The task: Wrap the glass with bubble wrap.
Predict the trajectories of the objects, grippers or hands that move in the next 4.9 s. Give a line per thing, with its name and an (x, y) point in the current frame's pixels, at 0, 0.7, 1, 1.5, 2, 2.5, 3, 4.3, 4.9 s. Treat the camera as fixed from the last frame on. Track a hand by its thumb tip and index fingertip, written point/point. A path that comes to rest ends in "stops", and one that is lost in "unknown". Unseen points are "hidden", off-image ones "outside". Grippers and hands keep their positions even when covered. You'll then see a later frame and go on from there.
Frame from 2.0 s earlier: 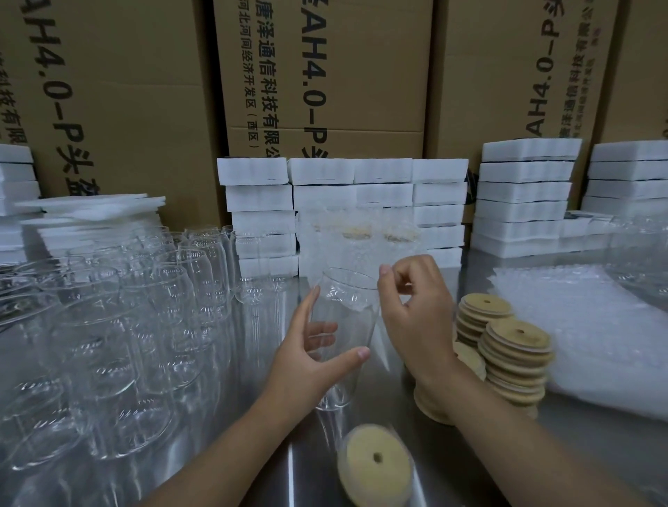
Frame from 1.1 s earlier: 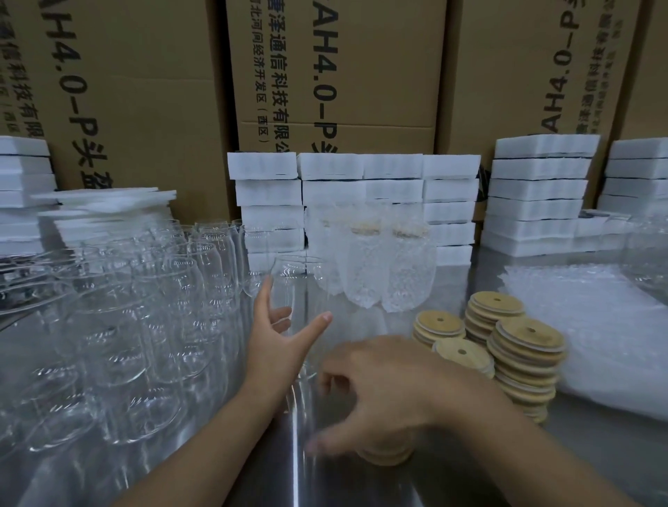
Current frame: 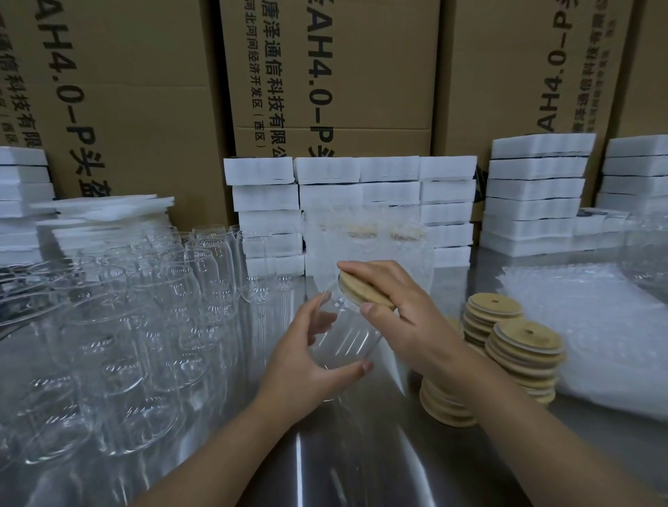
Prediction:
clear glass cup: (344, 337) (344, 333) (341, 331) (329, 331) (308, 316) (283, 299) (282, 303) (299, 314) (318, 316)
round wooden lid: (365, 291) (355, 285) (357, 284) (334, 273) (311, 260) (278, 244) (266, 241) (274, 248) (315, 255)
bubble wrap bag: (588, 324) (588, 324) (588, 324) (588, 292) (450, 268) (351, 342) (357, 341) (367, 338) (374, 335)
left hand: (375, 372)/(339, 289) (376, 368)/(336, 287) (375, 366)/(336, 292) (356, 348)/(317, 289) (345, 332)/(291, 278) (322, 308)/(257, 263) (324, 304)/(265, 265) (318, 310)/(288, 279) (351, 330)/(297, 275)
right hand: (359, 302)/(334, 258) (344, 284)/(333, 255) (367, 268)/(348, 241) (557, 318)/(567, 319) (456, 242)/(445, 231) (317, 359)/(313, 354) (327, 360)/(337, 373) (358, 366)/(331, 380) (320, 387)/(316, 323)

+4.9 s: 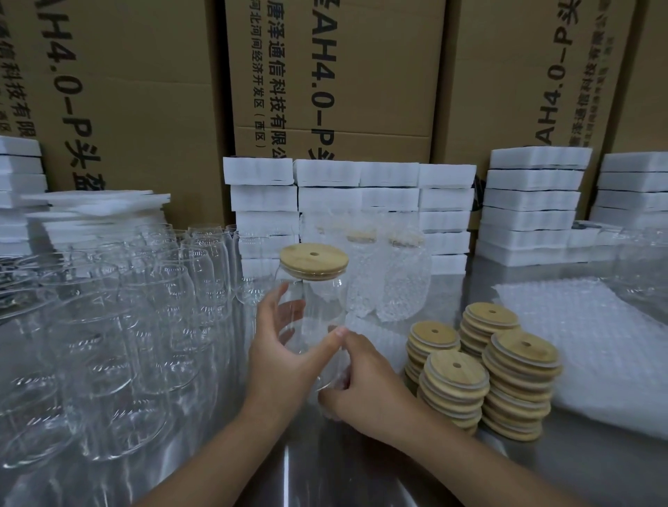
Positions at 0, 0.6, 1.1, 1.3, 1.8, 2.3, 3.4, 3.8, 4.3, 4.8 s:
clear glass cup: (315, 322) (347, 320) (368, 304) (367, 305) (374, 305) (372, 307) (318, 343) (351, 329) (350, 342) (333, 293)
round wooden lid: (314, 259) (375, 273) (420, 268) (419, 268) (408, 271) (405, 251) (310, 284) (362, 268) (359, 282) (340, 244)
bubble wrap bag: (371, 343) (344, 334) (347, 320) (346, 321) (345, 316) (343, 333) (328, 349) (348, 318) (350, 321) (332, 279)
left hand: (348, 337)/(295, 279) (329, 306)/(317, 275) (308, 317)/(328, 328) (311, 322)/(318, 330) (308, 318)/(317, 323) (360, 373)/(320, 281) (355, 335)/(300, 280) (367, 349)/(290, 258) (381, 385)/(349, 307) (361, 350)/(274, 268)
right hand: (314, 394)/(312, 328) (310, 351)/(352, 309) (333, 324)/(378, 296) (334, 325)/(381, 294) (333, 329)/(383, 297) (335, 325)/(380, 294) (299, 381)/(327, 308) (315, 352)/(359, 288) (328, 332)/(382, 261) (310, 274)/(345, 236)

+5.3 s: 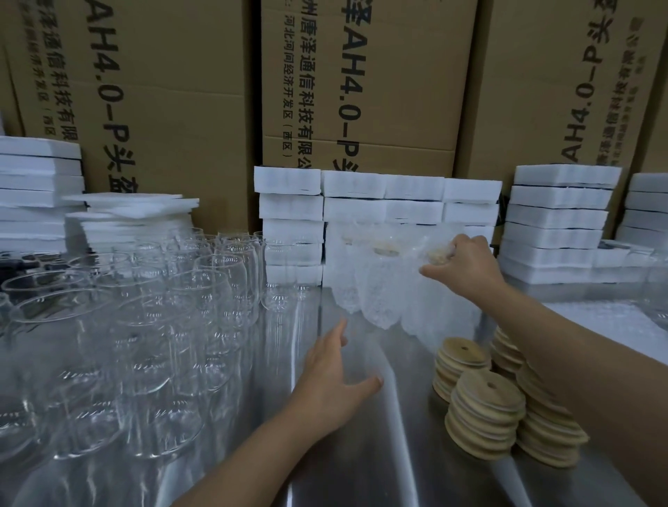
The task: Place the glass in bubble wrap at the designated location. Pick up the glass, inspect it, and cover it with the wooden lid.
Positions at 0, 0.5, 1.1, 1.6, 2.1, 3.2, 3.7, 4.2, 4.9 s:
clear glass cup: (440, 295) (447, 307) stops
round wooden lid: (443, 254) (453, 267) stops
clear glass cup: (280, 275) (280, 275) (280, 275) (307, 260) (326, 318) (346, 345) (338, 330) (332, 328) (321, 323)
left hand: (379, 373)/(346, 314) (386, 383)/(395, 370) (382, 389)/(361, 398) (353, 367)/(335, 327) (349, 356)/(287, 303) (379, 390)/(316, 305) (365, 371)/(320, 314) (348, 366)/(306, 310) (349, 329)/(332, 335)
right hand: (421, 269)/(450, 256) (330, 249)/(329, 223) (283, 271)/(277, 233) (315, 258)/(315, 256) (326, 346)/(340, 350) (378, 306)/(371, 316) (376, 319)/(359, 296) (347, 347)/(353, 290) (358, 331)/(354, 306)

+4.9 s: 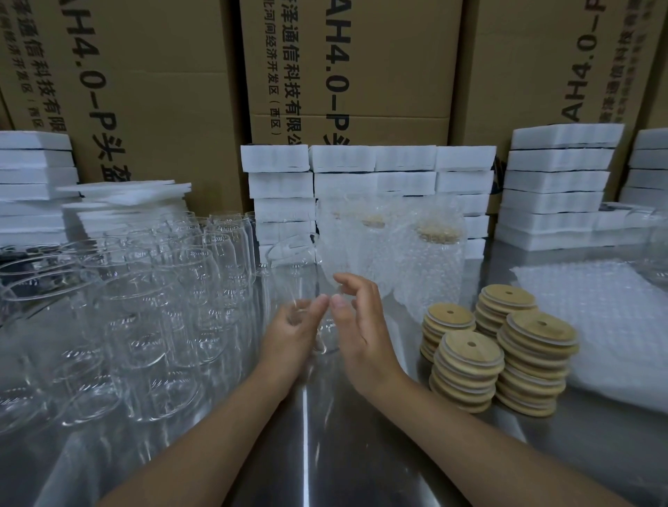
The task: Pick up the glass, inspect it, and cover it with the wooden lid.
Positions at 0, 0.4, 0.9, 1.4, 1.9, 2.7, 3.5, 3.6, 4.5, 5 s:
clear glass cup: (306, 293) (305, 301) (322, 311) (334, 304) (338, 305) (337, 307) (336, 308) (336, 307) (355, 296) (356, 304)
left hand: (329, 296)/(320, 305) (294, 275)/(332, 306) (303, 287)/(361, 318) (313, 286)/(362, 310) (310, 289)/(360, 308) (312, 287)/(372, 321) (312, 290)/(367, 330) (311, 290)/(366, 329) (347, 302)/(345, 282) (334, 294)/(354, 287)
right hand: (335, 296)/(333, 273) (317, 308)/(315, 287) (287, 342)/(314, 274) (300, 326)/(331, 273) (311, 308)/(339, 276) (332, 291)/(334, 278) (347, 283)/(335, 275) (351, 282)/(335, 273) (366, 267)/(365, 265) (366, 266)/(359, 275)

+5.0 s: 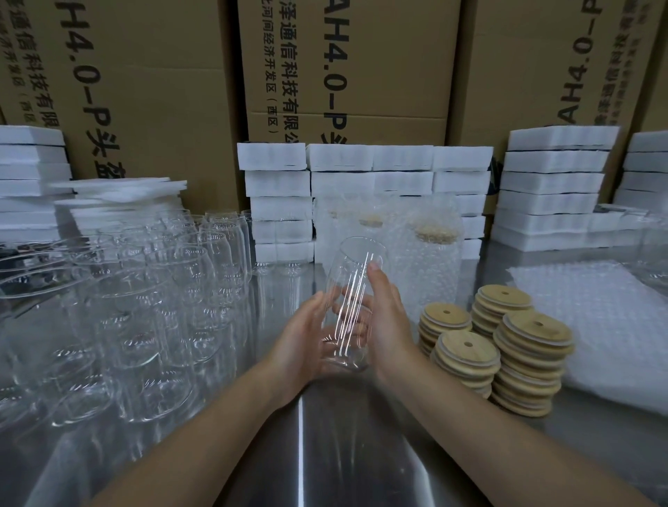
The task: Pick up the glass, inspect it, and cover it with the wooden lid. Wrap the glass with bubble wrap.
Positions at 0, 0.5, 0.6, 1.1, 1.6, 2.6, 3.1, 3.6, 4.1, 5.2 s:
clear glass cup: (353, 303) (348, 306) (349, 305) (345, 310) (328, 305) (338, 310) (349, 313) stops
round wooden lid: (446, 315) (446, 315) (446, 315) (446, 315) (434, 292) (408, 242) (364, 250) (360, 257) stops
bubble wrap bag: (596, 322) (596, 322) (596, 322) (596, 322) (596, 322) (596, 322) (596, 322) (596, 322) (596, 322) (573, 301)
left hand: (331, 294)/(351, 286) (353, 308)/(330, 280) (356, 304)/(337, 282) (333, 297)/(354, 293) (343, 313)/(321, 285) (366, 334)/(321, 282) (374, 350)/(340, 283) (375, 347)/(339, 282) (373, 347)/(339, 283) (371, 341)/(337, 287)
right hand: (362, 265)/(356, 275) (348, 275)/(362, 264) (351, 274)/(360, 267) (341, 271)/(349, 273) (381, 271)/(408, 247) (378, 247)/(415, 207) (359, 257)/(356, 241) (358, 265)/(348, 238) (351, 262)/(338, 246) (559, 265)/(568, 268)

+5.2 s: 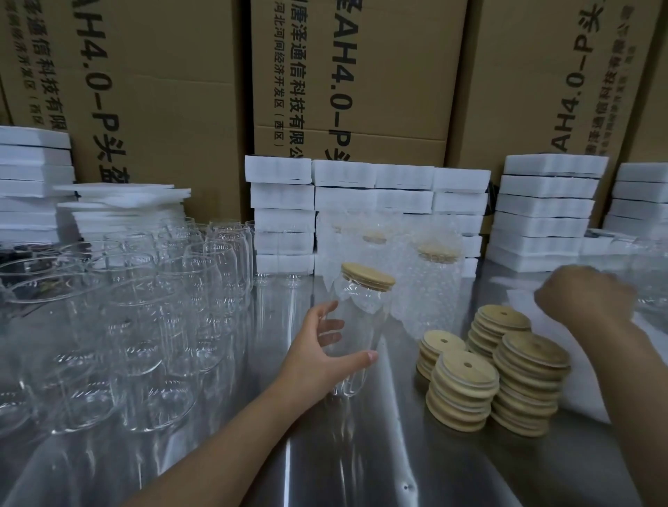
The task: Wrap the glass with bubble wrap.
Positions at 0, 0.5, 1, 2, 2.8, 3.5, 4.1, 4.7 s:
clear glass cup: (355, 331) (313, 300) (288, 283) (316, 294) (336, 305) (373, 300) (376, 297) (317, 310)
round wooden lid: (367, 276) (317, 244) (281, 223) (302, 229) (342, 250) (395, 250) (402, 242) (299, 253)
bubble wrap bag: (569, 324) (378, 356) (352, 364) (360, 360) (351, 359) (354, 326) (347, 328) (334, 338)
left hand: (376, 357)/(343, 302) (351, 320)/(295, 273) (327, 291)/(267, 256) (343, 301)/(303, 268) (362, 326)/(306, 265) (319, 315)/(314, 309) (372, 349)/(307, 263) (351, 313)/(289, 268)
right hand: (555, 289)/(564, 292) (353, 310)/(354, 328) (303, 383)/(323, 371) (345, 332)/(335, 341) (357, 291)/(333, 314) (341, 301)/(385, 279) (346, 294)/(387, 274) (360, 307)/(346, 278)

